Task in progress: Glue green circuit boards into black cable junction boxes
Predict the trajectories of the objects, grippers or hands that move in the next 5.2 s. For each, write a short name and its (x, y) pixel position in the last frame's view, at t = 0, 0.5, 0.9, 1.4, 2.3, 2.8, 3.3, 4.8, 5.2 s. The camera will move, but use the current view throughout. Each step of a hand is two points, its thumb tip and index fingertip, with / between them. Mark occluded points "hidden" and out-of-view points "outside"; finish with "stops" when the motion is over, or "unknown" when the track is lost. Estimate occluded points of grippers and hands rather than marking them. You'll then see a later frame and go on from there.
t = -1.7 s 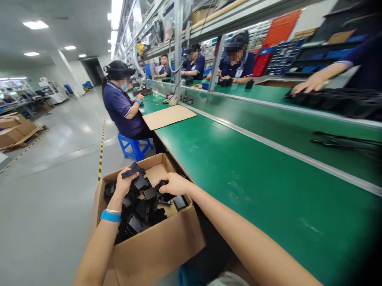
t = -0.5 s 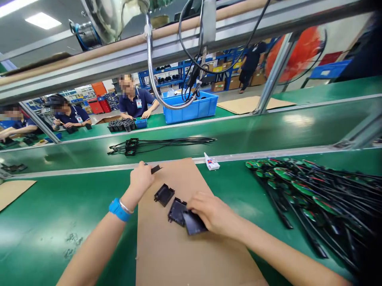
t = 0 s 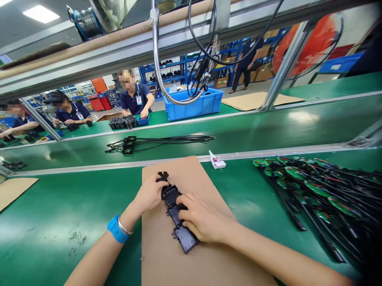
black junction box: (162, 176) (158, 168) (169, 175) (174, 174) (179, 174) stops
black junction box: (164, 184) (163, 186) (174, 189) (178, 188) stops
black junction box: (171, 196) (171, 198) (179, 203) (180, 203) (181, 206) stops
black junction box: (177, 214) (179, 215) (186, 222) (185, 223) (182, 222) stops
black junction box: (186, 238) (186, 239) (193, 248) (191, 248) hidden hidden hidden (182, 248) (182, 248)
green circuit board with cables: hidden hidden hidden hidden hidden hidden (273, 213) (216, 200) hidden
green circuit board with cables: hidden hidden hidden hidden hidden outside (262, 246) (196, 208) (163, 206)
green circuit board with cables: hidden hidden hidden hidden hidden hidden hidden (176, 221) (140, 226)
green circuit board with cables: hidden hidden hidden hidden hidden hidden (178, 271) (149, 215) (112, 222)
left hand: (159, 186)/(168, 184) (158, 174)/(158, 168) (172, 179)/(171, 175) (175, 180)/(177, 179) (175, 182)/(174, 178) (348, 241)/(335, 201) (303, 214)/(293, 219) (225, 216)/(226, 209) (206, 196)/(201, 196)
right hand: (185, 220)/(181, 219) (185, 230)/(171, 206) (190, 236)/(177, 208) (189, 238)/(182, 209) (260, 198)/(267, 181) outside (361, 216)/(311, 184) (267, 263)/(263, 260) unknown

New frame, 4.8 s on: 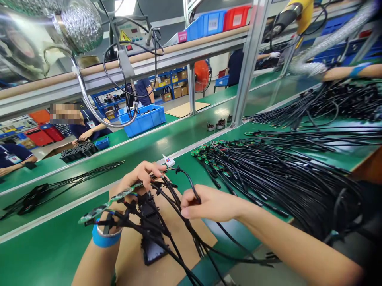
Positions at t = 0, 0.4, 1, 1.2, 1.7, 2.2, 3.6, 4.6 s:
green circuit board with cables: hidden hidden hidden (144, 162) (135, 160) (114, 167) (146, 198) (140, 185)
green circuit board with cables: (135, 188) hidden hidden hidden (127, 168) (108, 174) (153, 217) (153, 217)
green circuit board with cables: (118, 197) (92, 205) (113, 193) (117, 186) (110, 182) (90, 186) (155, 232) (155, 232)
green circuit board with cables: (100, 209) (70, 221) (100, 203) (97, 200) (90, 199) (62, 203) (155, 245) (155, 245)
green circuit board with cables: (88, 218) (52, 233) (88, 212) (79, 212) (51, 227) (23, 226) hidden hidden
left hand: (140, 195)/(149, 191) (129, 188)/(131, 190) (131, 185)/(138, 179) (132, 183)/(131, 177) unknown

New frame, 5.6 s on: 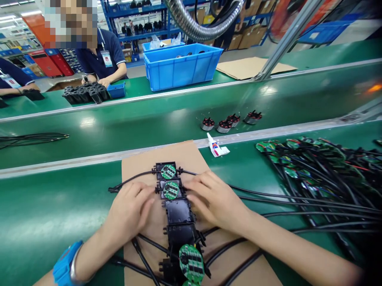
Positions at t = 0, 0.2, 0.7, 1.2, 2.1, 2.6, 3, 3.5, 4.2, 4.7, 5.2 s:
green circuit board with cables: (192, 262) (191, 263) (183, 212) (175, 215) stops
green circuit board with cables: outside outside outside outside outside (179, 241) (185, 244) (181, 242) stops
left hand: (152, 203)/(157, 198) (162, 249)/(165, 248) (156, 212)/(156, 213) (152, 226)/(154, 222) (155, 260)/(154, 261) (154, 245)/(157, 247) (154, 244)/(159, 244) outside outside outside (174, 200)/(174, 203)
right hand: (190, 201)/(185, 196) (191, 268)/(190, 249) (203, 217)/(193, 207) (199, 226)/(194, 224) outside/(200, 247) (210, 242)/(209, 248) (214, 238)/(207, 241) outside (230, 280)/outside (230, 258)/(226, 260) (208, 147)/(212, 149)

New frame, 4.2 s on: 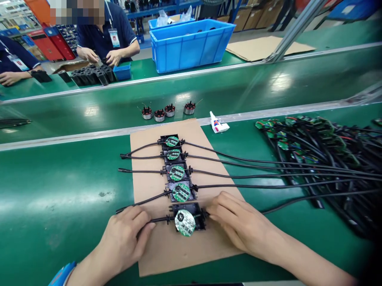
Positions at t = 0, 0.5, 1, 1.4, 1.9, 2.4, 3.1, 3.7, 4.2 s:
green circuit board with cables: (185, 222) (195, 222) (199, 212) (199, 212) (199, 212) (199, 212) (199, 212) (199, 212) hidden
white glue tube: (218, 125) (218, 125) (215, 126) (202, 134) (183, 147) (178, 134) (178, 137) (185, 137) (176, 126)
left hand: (148, 222)/(148, 226) (154, 224)/(153, 222) (179, 159)/(179, 162) (196, 141)/(194, 144) (188, 148)/(181, 154) (184, 138)/(183, 142) (187, 136)/(185, 141) (194, 141)/(195, 144) (165, 157)/(171, 151)
right hand: (220, 214)/(214, 221) (221, 200)/(218, 203) (212, 125)/(215, 127) (199, 131)/(199, 136) (184, 143)/(189, 148) (190, 146)/(182, 144) (189, 152)/(184, 140) (191, 140)/(186, 139) (174, 129)/(178, 130)

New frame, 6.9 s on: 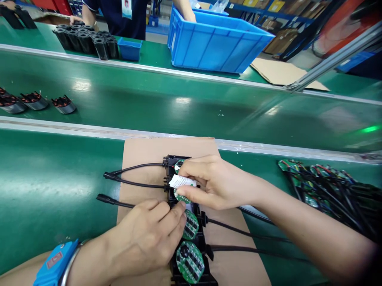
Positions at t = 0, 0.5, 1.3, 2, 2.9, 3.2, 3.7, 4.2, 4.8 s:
white glue tube: (181, 183) (198, 187) (207, 182) (181, 220) (192, 215) (208, 222) (183, 261) outside (197, 255)
left hand: (173, 229)/(186, 216) (173, 228)/(186, 215) (179, 247)/(192, 231) outside/(187, 257) (165, 283)/(186, 255) outside outside outside outside
right hand: (181, 188)/(190, 189) (197, 192)/(204, 194) (205, 191)/(214, 192) (181, 229)/(187, 228) (190, 223)/(199, 224) (204, 235)/(215, 235) (183, 278)/(190, 272) outside (200, 269)/(202, 263)

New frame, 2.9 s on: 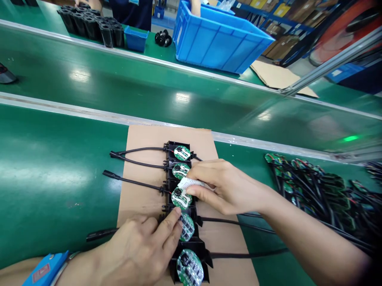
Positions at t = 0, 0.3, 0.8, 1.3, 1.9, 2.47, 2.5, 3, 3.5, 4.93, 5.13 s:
white glue tube: (190, 184) (202, 188) (180, 219) (196, 236) (191, 215) (190, 269) (190, 270) (195, 281) (206, 282) (233, 138) (236, 138)
left hand: (162, 240)/(181, 222) (168, 261)/(183, 246) (171, 284)/(185, 262) (168, 283)/(184, 260) (168, 281)/(184, 260) outside outside outside outside outside outside
right hand: (188, 189)/(195, 192) (199, 196)/(207, 198) (180, 228)/(185, 227) (199, 242)/(202, 245) (193, 223)/(195, 221) (193, 285)/(196, 282) (191, 285)/(195, 284) outside outside (239, 134)/(237, 132) (238, 138)/(238, 137)

